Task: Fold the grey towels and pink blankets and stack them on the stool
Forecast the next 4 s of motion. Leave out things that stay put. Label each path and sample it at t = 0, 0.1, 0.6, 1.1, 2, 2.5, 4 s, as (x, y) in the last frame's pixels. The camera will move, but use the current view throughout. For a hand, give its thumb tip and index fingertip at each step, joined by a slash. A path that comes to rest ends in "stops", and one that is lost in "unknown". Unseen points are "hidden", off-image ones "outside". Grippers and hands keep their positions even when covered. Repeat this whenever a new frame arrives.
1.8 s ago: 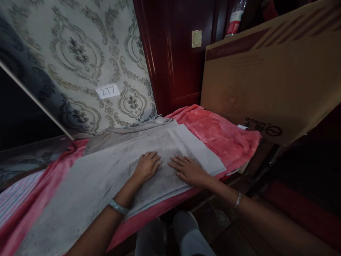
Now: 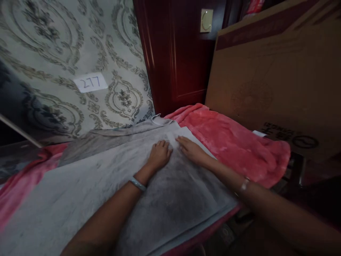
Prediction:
left hand: (171, 150)/(169, 144) (171, 150)/(168, 143) (142, 155)/(142, 146) (70, 176)/(73, 170) (51, 202)/(53, 192) (87, 172)/(84, 166) outside/(18, 241)
right hand: (179, 149)/(173, 141) (176, 140)/(173, 132) (175, 140)/(174, 135) (175, 141)/(175, 135) (176, 142)/(175, 136) (176, 142)/(177, 136) (175, 176)/(173, 162)

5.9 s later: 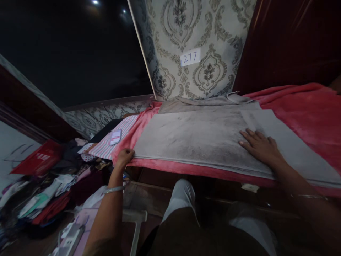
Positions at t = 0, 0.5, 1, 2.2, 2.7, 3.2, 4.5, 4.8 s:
light grey towel with a woven band: (210, 137) (213, 135) (217, 133) (224, 140) (222, 140) (223, 139) (230, 135) (230, 135)
right hand: (242, 141)/(241, 133) (239, 138)/(239, 129) (239, 138)/(239, 129) (219, 118)/(216, 119) (212, 115)/(212, 116) unknown

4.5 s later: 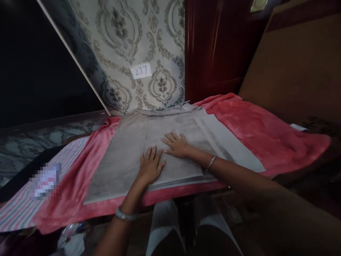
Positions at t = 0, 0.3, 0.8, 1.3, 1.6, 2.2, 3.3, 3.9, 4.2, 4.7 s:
light grey towel with a woven band: (189, 146) (189, 146) (189, 146) (190, 145) (191, 145) (182, 140) (174, 147) stops
left hand: (162, 162)/(161, 151) (163, 161)/(161, 150) (164, 159)/(161, 147) (166, 158)/(163, 146) (173, 157)/(171, 146) (159, 148)/(163, 142) unknown
right hand: (163, 151)/(161, 140) (173, 162)/(170, 149) (221, 166)/(216, 156) (256, 153)/(252, 155) (251, 152)/(257, 159) (174, 162)/(170, 158) (165, 169)/(162, 167) (204, 169)/(192, 153) (205, 164)/(193, 151) (199, 172)/(191, 153)

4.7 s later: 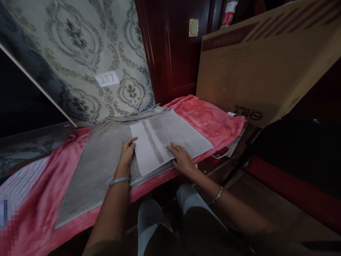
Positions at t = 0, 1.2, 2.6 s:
left hand: (136, 144)/(137, 138) (133, 141)/(134, 137) (150, 126)/(147, 122)
right hand: (174, 161)/(166, 148) (175, 165)/(162, 155) (151, 163)/(147, 150)

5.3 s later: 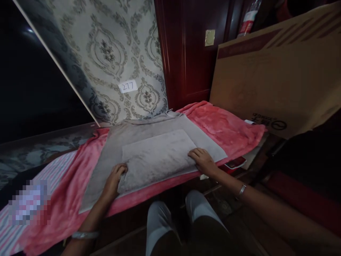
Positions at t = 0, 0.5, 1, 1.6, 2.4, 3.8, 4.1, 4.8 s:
left hand: (125, 182)/(127, 175) (137, 165)/(136, 155) (151, 172)/(147, 160) (138, 175)/(131, 165) (125, 163)/(125, 164) (154, 167)/(150, 157) (155, 167)/(150, 156) (128, 181)/(124, 172)
right hand: (197, 162)/(187, 157) (184, 153)/(180, 145) (174, 160)/(172, 150) (175, 158)/(173, 149) (189, 145)/(188, 140) (164, 154)/(161, 145) (170, 145)/(168, 137) (132, 178)/(122, 172)

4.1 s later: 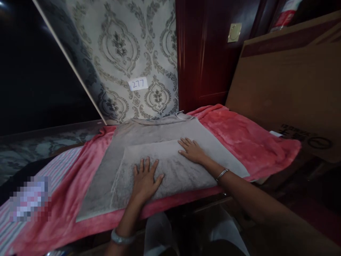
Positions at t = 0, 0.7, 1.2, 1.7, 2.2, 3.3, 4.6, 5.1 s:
left hand: (162, 174)/(157, 161) (132, 187)/(128, 176) (132, 188)/(129, 176) (131, 186)/(128, 175) (129, 178)/(129, 171) (139, 149)/(132, 144) (126, 164)/(122, 169) (123, 164)/(120, 162)
right hand: (179, 150)/(178, 141) (136, 185)/(126, 177) (172, 145)/(173, 140) (170, 180)/(163, 168) (171, 165)/(166, 154) (137, 204)/(129, 188) (198, 157)/(198, 145) (198, 158)/(198, 147)

